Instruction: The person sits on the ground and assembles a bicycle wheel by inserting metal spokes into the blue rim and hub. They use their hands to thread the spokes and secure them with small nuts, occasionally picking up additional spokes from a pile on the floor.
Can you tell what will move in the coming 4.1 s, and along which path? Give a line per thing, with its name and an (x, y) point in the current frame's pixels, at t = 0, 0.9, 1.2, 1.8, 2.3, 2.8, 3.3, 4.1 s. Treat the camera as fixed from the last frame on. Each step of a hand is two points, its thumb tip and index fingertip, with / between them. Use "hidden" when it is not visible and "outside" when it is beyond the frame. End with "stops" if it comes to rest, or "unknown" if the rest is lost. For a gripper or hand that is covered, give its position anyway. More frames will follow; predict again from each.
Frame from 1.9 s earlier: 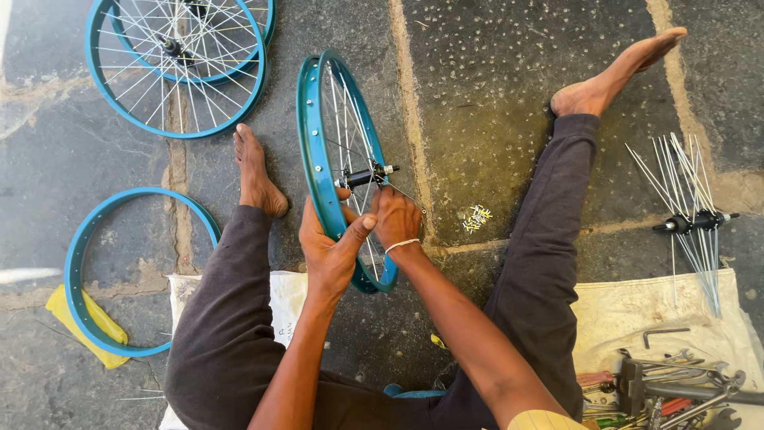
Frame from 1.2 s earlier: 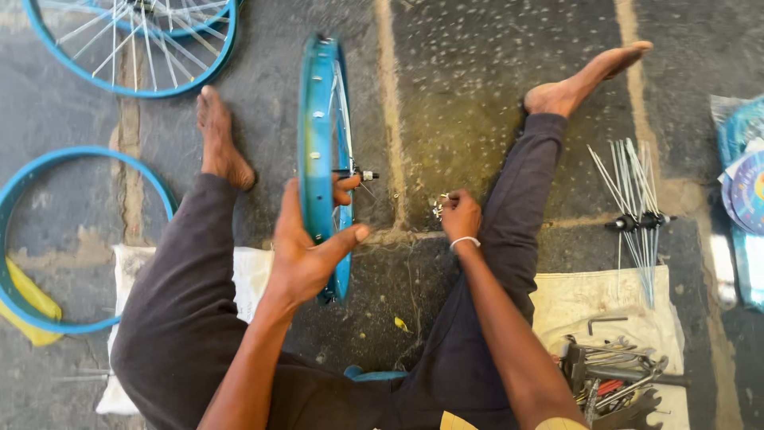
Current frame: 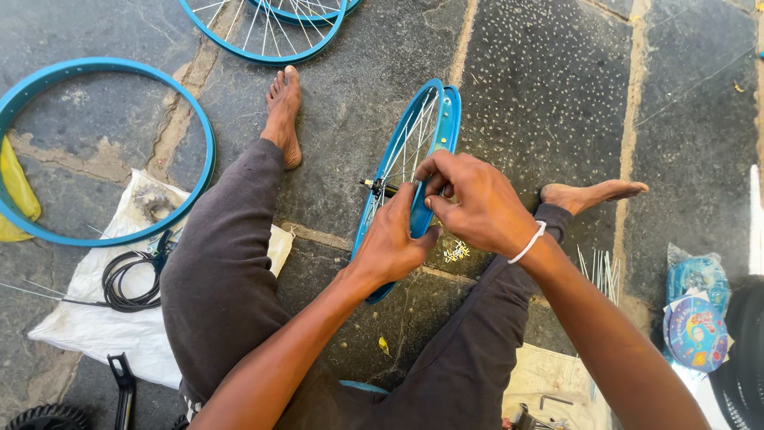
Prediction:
blue bicycle wheel with spokes and black hub: (406, 189) (414, 181) (403, 186) (384, 189) (388, 186) (383, 188) (399, 177) (423, 155)
left hand: (435, 229)/(423, 197) (426, 223)/(417, 195) (387, 193)/(382, 183) (329, 205)/(331, 189) (323, 203)/(325, 187) (319, 207)/(321, 190) (351, 218)/(342, 179) (418, 221)/(411, 187)
right hand: (432, 202)/(425, 179) (418, 198)/(431, 194) (401, 195)/(390, 197) (330, 215)/(315, 209) (334, 211)/(324, 217) (329, 228)/(318, 213) (364, 199)/(364, 179) (452, 248)/(456, 240)

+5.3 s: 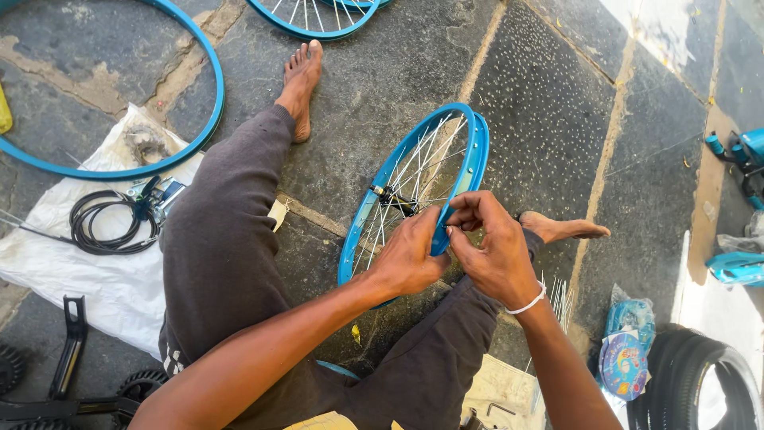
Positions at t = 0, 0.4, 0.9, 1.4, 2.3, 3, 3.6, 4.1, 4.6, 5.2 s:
blue bicycle wheel with spokes and black hub: (412, 201) (412, 199) (413, 200) (413, 198) (398, 193) (398, 199) (431, 164) (410, 162) (416, 165) (448, 200)
left hand: (443, 254)/(444, 224) (445, 247)/(445, 225) (442, 244)/(444, 218) (410, 213)/(408, 188) (340, 199)/(338, 179) (353, 195)/(351, 180) (433, 220)/(416, 176) (438, 225)/(422, 184) (429, 225)/(420, 192) (447, 261)/(431, 235)
right hand: (453, 230)/(454, 204) (445, 231)/(452, 225) (439, 225)/(449, 221) (440, 222)/(440, 214) (351, 210)/(341, 204) (361, 207)/(352, 199) (407, 204)/(411, 179) (390, 200)/(396, 207) (397, 213)/(409, 206) (428, 258)/(429, 253)

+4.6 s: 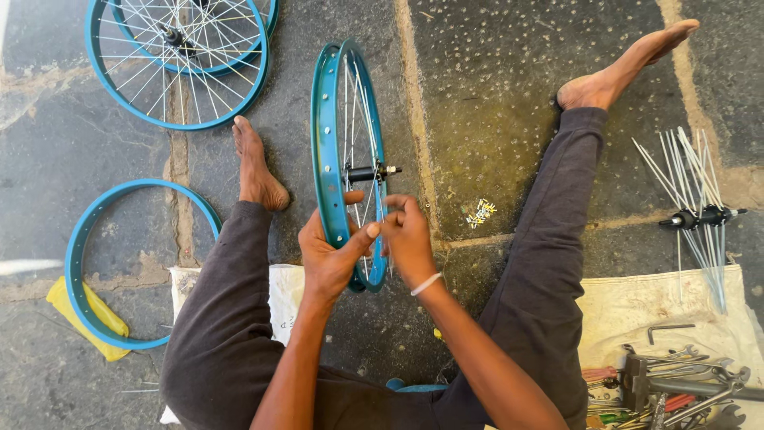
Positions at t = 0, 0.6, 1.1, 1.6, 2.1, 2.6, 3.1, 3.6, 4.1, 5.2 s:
blue bicycle wheel with spokes and black hub: (351, 167) (381, 193) (371, 200) (368, 203) (357, 219) (357, 217) (343, 229) (344, 225) (345, 222) (345, 193)
left hand: (379, 229)/(359, 198) (411, 257)/(384, 238) (417, 246)/(392, 226) (421, 243)/(393, 230) (418, 245)/(390, 214) (405, 240)/(386, 216) (301, 262)/(304, 235) (286, 267)/(293, 242) (280, 266)/(290, 244) (351, 253)/(316, 232)
right hand: (375, 215)/(389, 197) (477, 210)/(477, 204) (472, 227)/(475, 220) (452, 180)/(443, 171) (385, 225)/(371, 199) (384, 225)/(392, 213) (325, 259)/(313, 253) (314, 278)/(302, 264) (309, 269)/(304, 270) (422, 192)/(424, 188)

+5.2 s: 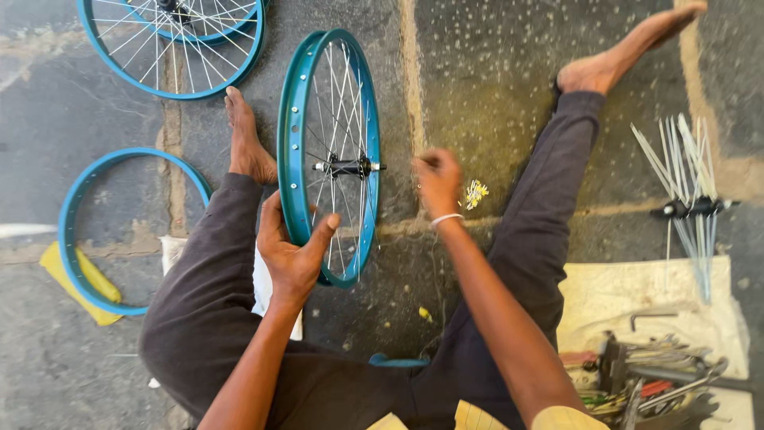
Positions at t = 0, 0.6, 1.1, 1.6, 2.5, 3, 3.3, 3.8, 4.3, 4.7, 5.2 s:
blue bicycle wheel with spokes and black hub: (330, 160) (343, 147) (340, 175) (343, 183) (327, 183) (334, 173) (337, 179) (337, 178) (331, 175) (337, 164) (357, 130)
left hand: (335, 221)/(300, 199) (387, 207)/(361, 208) (391, 191)/(376, 177) (398, 201)/(383, 179) (269, 225)/(278, 208) (266, 224)/(279, 207) (267, 225)/(280, 209) (267, 224)/(278, 205) (266, 223)/(275, 204) (269, 195)/(278, 176) (374, 189)/(348, 161)
right hand: (415, 165)/(418, 162) (457, 176)/(463, 175) (368, 185)/(358, 163) (374, 199)/(359, 173) (292, 233)/(283, 226) (288, 232)/(280, 222) (290, 233)/(280, 223) (290, 230)/(282, 219) (286, 229)/(283, 223) (332, 205)/(336, 192) (384, 173)/(377, 163)

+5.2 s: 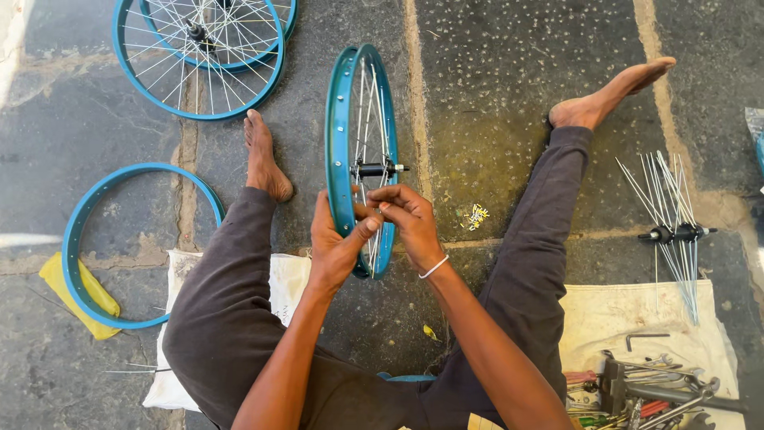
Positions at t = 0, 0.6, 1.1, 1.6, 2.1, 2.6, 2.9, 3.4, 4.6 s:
blue bicycle wheel with spokes and black hub: (362, 164) (378, 166) (372, 163) (375, 168) (358, 165) (366, 162) (379, 165) (370, 165) (353, 201)
left hand: (377, 218)/(353, 191) (393, 228)/(376, 195) (392, 233)/(371, 186) (393, 231)/(374, 190) (373, 222)/(353, 178) (385, 226)/(370, 187) (397, 231)/(386, 192) (400, 224)/(379, 192) (403, 214)/(386, 195)
right hand: (385, 203)/(378, 194) (396, 218)/(383, 205) (390, 209)/(376, 194) (385, 218)/(382, 208) (391, 211)/(386, 194) (391, 212)/(385, 204) (401, 197)/(392, 184) (420, 207)/(426, 186) (375, 202)/(360, 183)

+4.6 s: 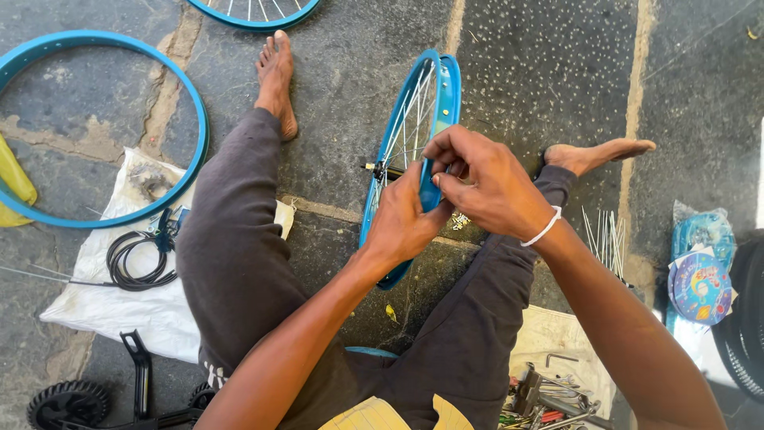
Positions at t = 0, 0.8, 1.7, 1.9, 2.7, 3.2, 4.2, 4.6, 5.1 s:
blue bicycle wheel with spokes and black hub: (411, 170) (416, 172) (408, 177) (416, 176) (415, 173) (414, 176) (417, 156) (422, 141) (422, 153)
left hand: (454, 197)/(438, 175) (452, 206)/(443, 175) (426, 164)/(423, 121) (418, 161)/(420, 127) (420, 152)/(420, 120) (418, 160)/(419, 130) (414, 182)/(403, 138) (419, 188)/(407, 156) (446, 192)/(430, 179)
right hand: (441, 177)/(432, 154) (440, 185)/(451, 176) (402, 120)/(399, 111) (400, 109)/(397, 110) (407, 93)/(404, 99) (406, 102)/(404, 104) (465, 60)/(471, 51) (455, 213)/(457, 207) (456, 191)/(457, 189)

